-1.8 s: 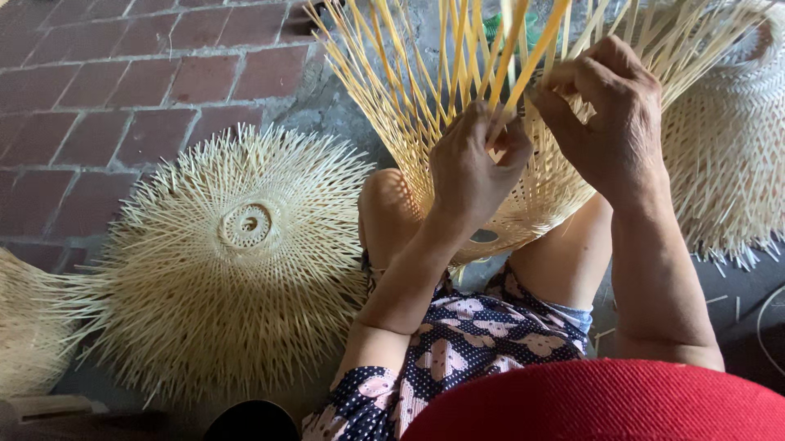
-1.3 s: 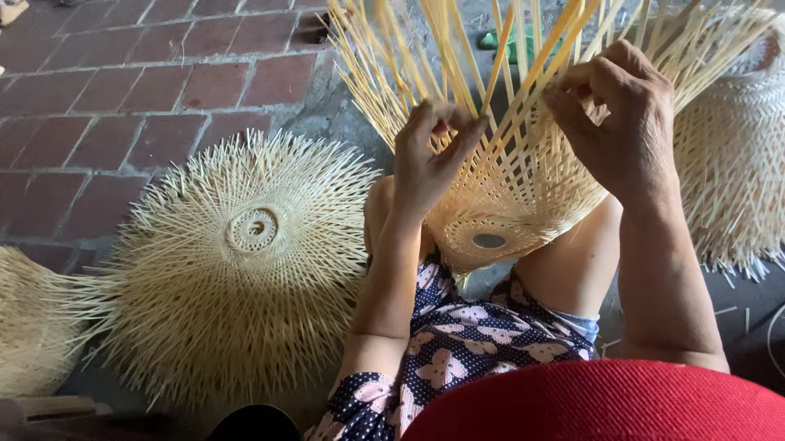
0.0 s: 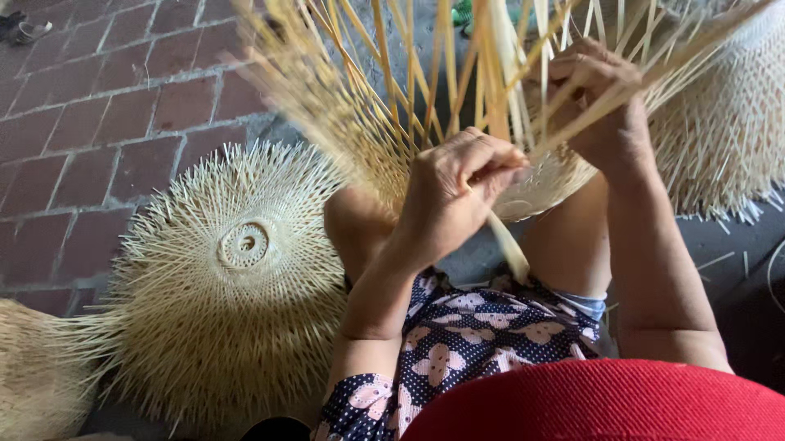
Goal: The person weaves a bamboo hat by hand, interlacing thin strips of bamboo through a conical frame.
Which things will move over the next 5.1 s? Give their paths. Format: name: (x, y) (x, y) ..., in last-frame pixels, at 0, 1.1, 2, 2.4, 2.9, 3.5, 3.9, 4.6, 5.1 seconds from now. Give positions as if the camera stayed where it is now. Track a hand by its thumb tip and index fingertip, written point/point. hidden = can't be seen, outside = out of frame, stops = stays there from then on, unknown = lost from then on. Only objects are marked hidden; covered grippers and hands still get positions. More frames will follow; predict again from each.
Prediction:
partly woven bamboo hat with long loose strips: (497, 153) (503, 173) (498, 175) (496, 175) (495, 172) (491, 166) (488, 164) (492, 173) (492, 175)
left hand: (524, 169)/(518, 163) (520, 162)/(520, 154) (501, 158)/(502, 138) (500, 154)/(502, 143) (502, 147)/(488, 131) (454, 150)/(426, 135) (478, 151)/(450, 121) (486, 144)/(486, 138) (486, 147)/(475, 134)
right hand: (539, 84)/(554, 88) (529, 107)/(537, 98) (539, 67)/(533, 41) (515, 103)/(531, 98) (545, 76)/(543, 56) (537, 63)/(546, 58) (540, 66)/(549, 50) (499, 92)/(499, 75) (557, 107)/(560, 95)

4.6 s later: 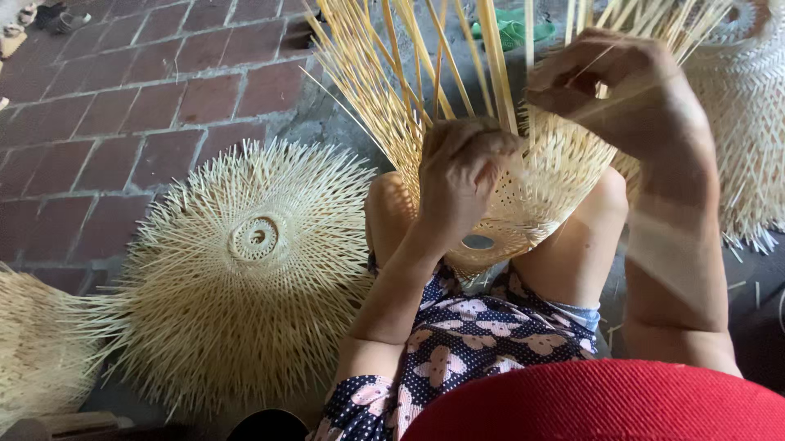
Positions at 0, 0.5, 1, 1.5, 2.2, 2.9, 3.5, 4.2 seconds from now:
left hand: (511, 147)/(512, 140) (510, 149)/(501, 136) (498, 145)/(495, 138) (513, 151)/(509, 148) (517, 151)/(509, 141) (506, 140)/(492, 132) (497, 144)/(498, 136) (495, 135)/(483, 125)
right hand: (530, 95)/(532, 78) (590, 111)/(594, 99) (517, 55)/(538, 47) (512, 90)/(545, 85) (506, 84)/(537, 41) (542, 104)/(571, 101) (521, 68)/(518, 46) (530, 96)/(534, 81)

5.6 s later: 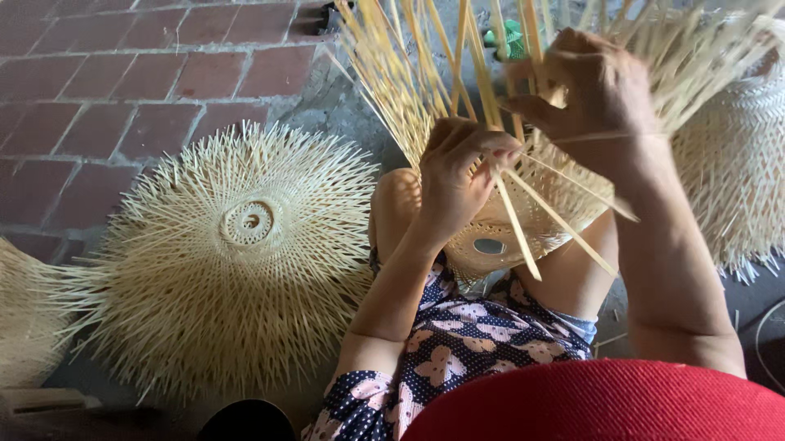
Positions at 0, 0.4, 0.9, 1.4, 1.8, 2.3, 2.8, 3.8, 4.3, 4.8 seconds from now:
partly woven bamboo hat with long loose strips: (521, 178) (522, 172) (521, 175) (518, 175) (517, 171) (512, 171) (519, 186) (533, 190) stops
left hand: (515, 150)/(506, 143) (510, 147)/(510, 135) (495, 150)/(484, 136) (504, 147)/(496, 141) (502, 141)/(487, 134) (466, 116)/(450, 103) (497, 141)/(483, 146) (535, 174)/(514, 154) (543, 186)/(534, 187) (533, 170)/(524, 161)
right hand: (527, 103)/(546, 90) (552, 73)/(578, 22) (527, 78)/(547, 64) (504, 96)/(537, 90) (535, 72)/(540, 51) (538, 76)/(549, 72) (599, 72)/(597, 95) (571, 137)/(578, 115) (547, 123)/(576, 118) (597, 119)/(610, 90)

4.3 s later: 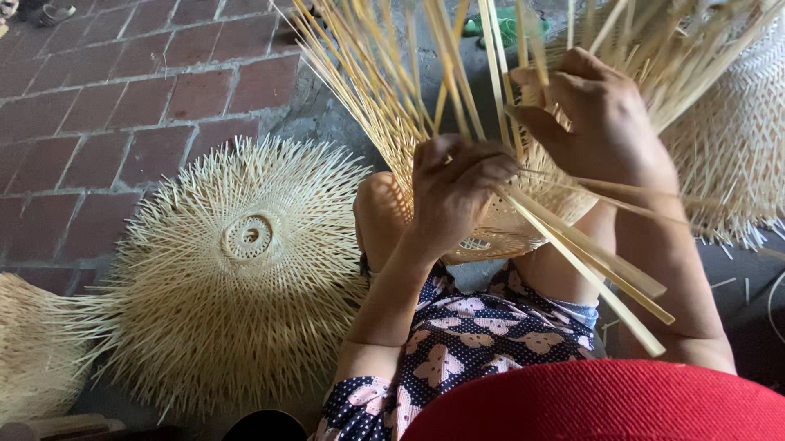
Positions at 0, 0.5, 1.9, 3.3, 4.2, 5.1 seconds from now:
left hand: (518, 175)/(509, 177) (508, 160)/(496, 152) (499, 159)/(491, 149) (443, 137)/(433, 140) (476, 164)/(471, 140) (504, 164)/(498, 149)
right hand: (515, 111)/(543, 103) (560, 104)/(568, 74) (523, 73)/(531, 47) (563, 49)/(553, 50) (552, 65)/(546, 73) (538, 70)/(543, 58)

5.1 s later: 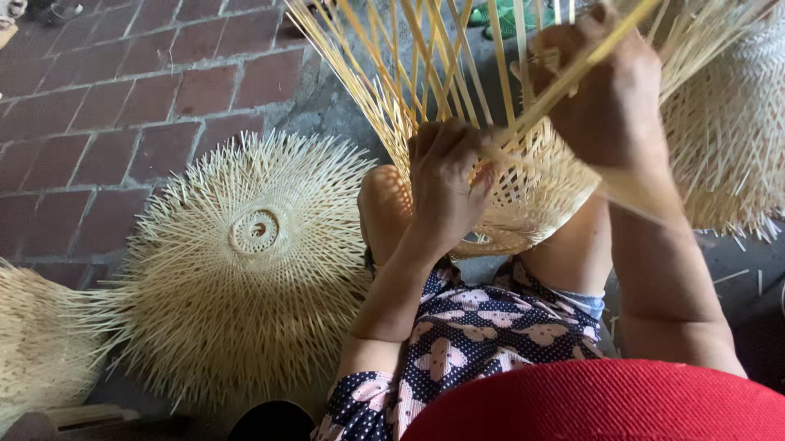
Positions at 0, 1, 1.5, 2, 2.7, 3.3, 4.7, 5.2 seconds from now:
left hand: (505, 157)/(499, 142) (500, 154)/(498, 144) (497, 152)/(490, 143) (495, 147)/(486, 139) (497, 150)/(494, 141) (491, 145)/(475, 135) (492, 157)/(470, 121) (484, 167)/(487, 149)
right hand: (539, 60)/(545, 48) (530, 82)/(554, 26) (504, 95)/(509, 68) (536, 112)/(553, 92) (535, 76)/(543, 46) (547, 112)/(556, 107) (539, 76)/(536, 43) (512, 139)/(531, 125)

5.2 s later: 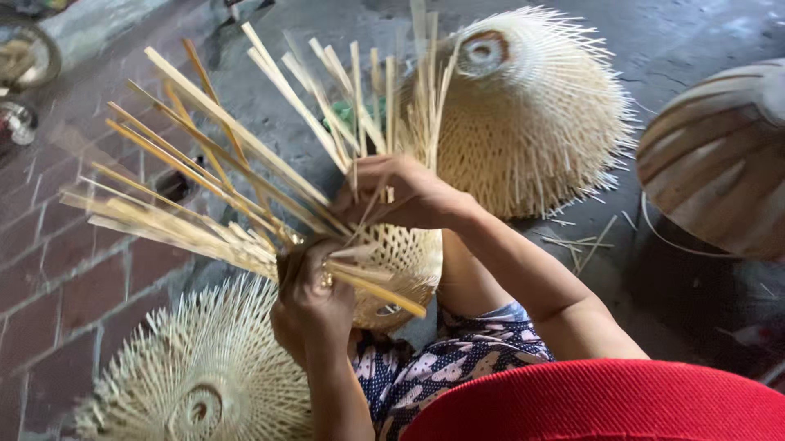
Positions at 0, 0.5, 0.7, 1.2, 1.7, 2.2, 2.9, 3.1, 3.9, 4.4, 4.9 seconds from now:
partly woven bamboo hat with long loose strips: (372, 251) (386, 242) (388, 241) (388, 243) (376, 237) (367, 255) (359, 244) (352, 246) (359, 244) (347, 240) (351, 232)
left hand: (344, 252)/(335, 239) (355, 239)/(335, 239) (355, 238)/(327, 245) (338, 241)/(331, 234) (339, 235)/(312, 239) (347, 229)/(346, 230) (349, 221)/(340, 224) (348, 220)/(335, 220) (343, 207)/(328, 218) (302, 215)/(276, 211) (336, 225)/(301, 216)
right hand: (358, 219)/(364, 205) (386, 211)/(382, 205) (371, 190)/(356, 166) (336, 197)/(338, 183) (361, 191)/(339, 164) (325, 182)/(312, 164) (335, 203)/(334, 192) (357, 206)/(331, 186) (327, 162)/(312, 135) (338, 157)/(327, 128) (343, 150)/(334, 123)

